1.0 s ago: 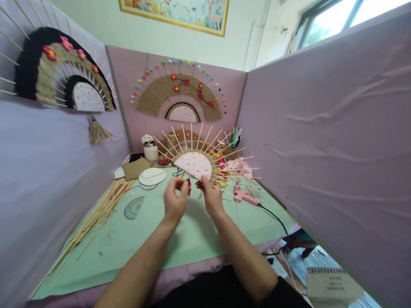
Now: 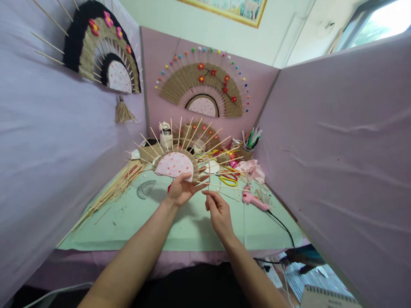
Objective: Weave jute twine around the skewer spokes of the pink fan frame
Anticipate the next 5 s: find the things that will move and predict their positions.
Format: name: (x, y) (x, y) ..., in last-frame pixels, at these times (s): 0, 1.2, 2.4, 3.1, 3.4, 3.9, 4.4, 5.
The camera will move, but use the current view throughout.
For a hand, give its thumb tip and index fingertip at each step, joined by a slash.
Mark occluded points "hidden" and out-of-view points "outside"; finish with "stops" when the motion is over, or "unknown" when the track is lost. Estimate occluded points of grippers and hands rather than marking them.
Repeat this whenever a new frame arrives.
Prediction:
pink fan frame with skewer spokes: (175, 164) (173, 163) (178, 166) (190, 173) (183, 169) (185, 168) (197, 175) (198, 176)
strand of jute twine: (209, 185) (230, 196) (210, 196) (225, 198) (233, 198) (239, 204) (225, 197) (227, 200)
left hand: (192, 174)/(200, 164) (189, 175)/(201, 164) (192, 176)/(206, 171) (201, 187)/(219, 185) (196, 183)/(213, 178) (196, 184)/(212, 179) (203, 193)/(219, 188) (205, 195)/(224, 194)
right hand: (208, 196)/(202, 193) (248, 202)/(246, 207) (209, 206)/(207, 212) (233, 193)/(232, 199) (242, 198)/(243, 198) (260, 199)/(263, 198) (226, 187)/(229, 187) (230, 187)/(231, 186)

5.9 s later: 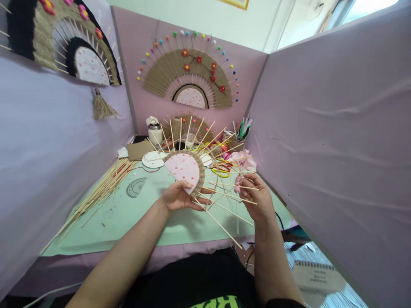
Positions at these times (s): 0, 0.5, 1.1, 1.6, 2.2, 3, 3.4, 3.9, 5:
pink fan frame with skewer spokes: (184, 170) (180, 166) (187, 171) (190, 173) (194, 175) (176, 165) (177, 165) (189, 173) (184, 173)
strand of jute twine: (223, 190) (228, 186) (217, 190) (220, 191) (215, 206) (207, 183) (207, 184) (216, 194) (213, 188)
left hand: (191, 186)/(208, 187) (186, 182)/(203, 184) (189, 187)/(206, 189) (192, 189)/(208, 190) (194, 193)/(212, 186) (186, 178)/(198, 165) (186, 179)/(199, 167) (187, 190)/(208, 182) (176, 197)/(201, 191)
right hand: (242, 181)/(245, 177) (251, 179)/(258, 174) (228, 186)/(227, 186) (228, 179)/(228, 184) (206, 189)/(205, 190) (202, 195)/(204, 205) (201, 195)/(203, 206) (213, 190)/(214, 176) (219, 190)/(220, 186)

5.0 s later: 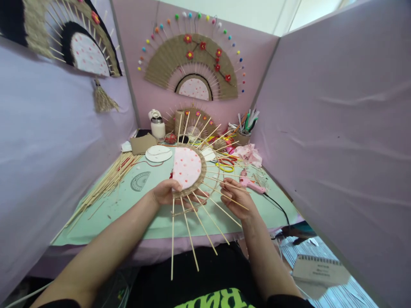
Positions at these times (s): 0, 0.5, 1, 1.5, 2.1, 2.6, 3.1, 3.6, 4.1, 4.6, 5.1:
pink fan frame with skewer spokes: (187, 167) (184, 163) (183, 162) (183, 161) (184, 163) (191, 169) (189, 169) (182, 163) (186, 169) (191, 175) (184, 171)
strand of jute twine: (217, 182) (213, 174) (213, 172) (213, 172) (214, 173) (222, 180) (221, 178) (213, 172) (219, 176) (225, 185) (220, 179)
left hand: (180, 191)/(204, 185) (177, 183)/(200, 177) (177, 181)/(200, 178) (177, 181)/(201, 177) (178, 183)/(200, 177) (181, 192)/(206, 187) (179, 192)/(204, 186) (175, 185)/(197, 178) (175, 192)/(199, 186) (177, 201)/(202, 198) (171, 196)/(191, 195)
right hand: (224, 184)/(225, 181) (242, 186)/(240, 183) (253, 192)/(250, 186) (256, 196)/(256, 192) (247, 187)/(247, 185) (232, 184)/(235, 181) (243, 180)/(245, 180) (260, 179)/(261, 177) (253, 178)/(256, 176) (232, 165)/(237, 165) (238, 171)/(241, 167)

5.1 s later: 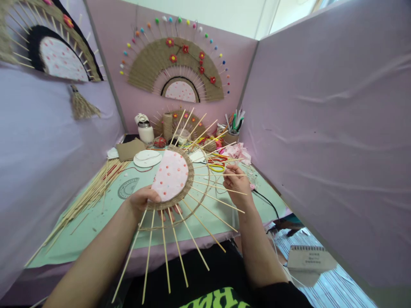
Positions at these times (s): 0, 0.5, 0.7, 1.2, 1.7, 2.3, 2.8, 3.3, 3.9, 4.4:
pink fan frame with skewer spokes: (171, 175) (167, 174) (164, 171) (167, 176) (172, 184) (175, 185) (179, 157) (174, 158) (164, 156) (151, 154)
strand of jute twine: (209, 181) (203, 177) (200, 175) (204, 181) (210, 196) (211, 205) (197, 182) (189, 184) (189, 176) (182, 204)
left hand: (159, 202)/(179, 199) (153, 200)/(166, 194) (150, 195)/(165, 188) (151, 189)/(169, 187) (153, 185)/(173, 192) (161, 178)/(175, 188) (157, 170)/(167, 165) (157, 165)/(172, 164) (151, 163)/(167, 159) (144, 160)/(158, 154)
right hand: (225, 171)/(228, 167) (239, 172)/(241, 168) (242, 172)/(246, 170) (233, 174)/(235, 172) (217, 175)/(221, 171) (213, 169)/(207, 166) (207, 169)/(210, 169) (194, 176)/(199, 169) (189, 198)/(190, 187) (189, 208)/(187, 209)

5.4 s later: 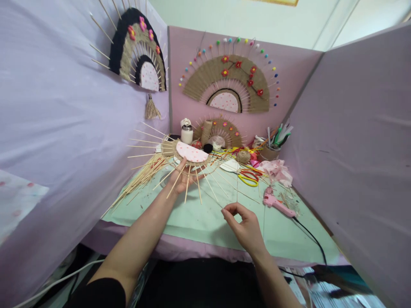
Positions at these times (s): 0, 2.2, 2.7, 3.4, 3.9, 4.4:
pink fan frame with skewer spokes: (191, 153) (204, 192) (207, 182) (213, 174) (212, 185) (212, 185)
strand of jute twine: (236, 192) (201, 217) (203, 209) (215, 190) (197, 206) (197, 206)
ball of jute twine: (243, 157) (242, 154) (232, 149) (212, 157) (217, 158) (209, 159)
left hand: (188, 157)/(197, 155) (194, 185)/(195, 190) (195, 180)/(198, 179) (193, 176)/(197, 173) (160, 189)/(158, 180) (208, 159)/(208, 154)
right hand: (224, 209)/(225, 215) (239, 160)/(243, 150) (230, 151)/(235, 145) (216, 154)/(214, 153) (217, 160)/(221, 153) (219, 169)/(219, 159)

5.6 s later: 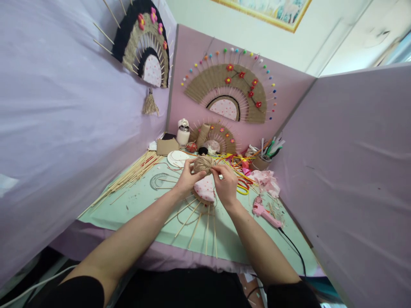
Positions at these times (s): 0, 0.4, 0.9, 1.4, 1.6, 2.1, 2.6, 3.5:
ball of jute twine: (204, 166) (207, 164) (213, 164) (209, 169) (207, 170) (209, 173) (212, 171) (207, 167)
left hand: (206, 171)/(198, 160) (206, 171)/(198, 159) (204, 167)/(200, 163) (204, 174)/(199, 167) stops
right hand: (214, 168)/(211, 169) (219, 162)/(218, 158) (212, 163)/(217, 154) (203, 172)/(211, 161) (203, 173)/(210, 162) (210, 168)/(211, 168) (215, 164)/(213, 168) (203, 169)/(211, 166)

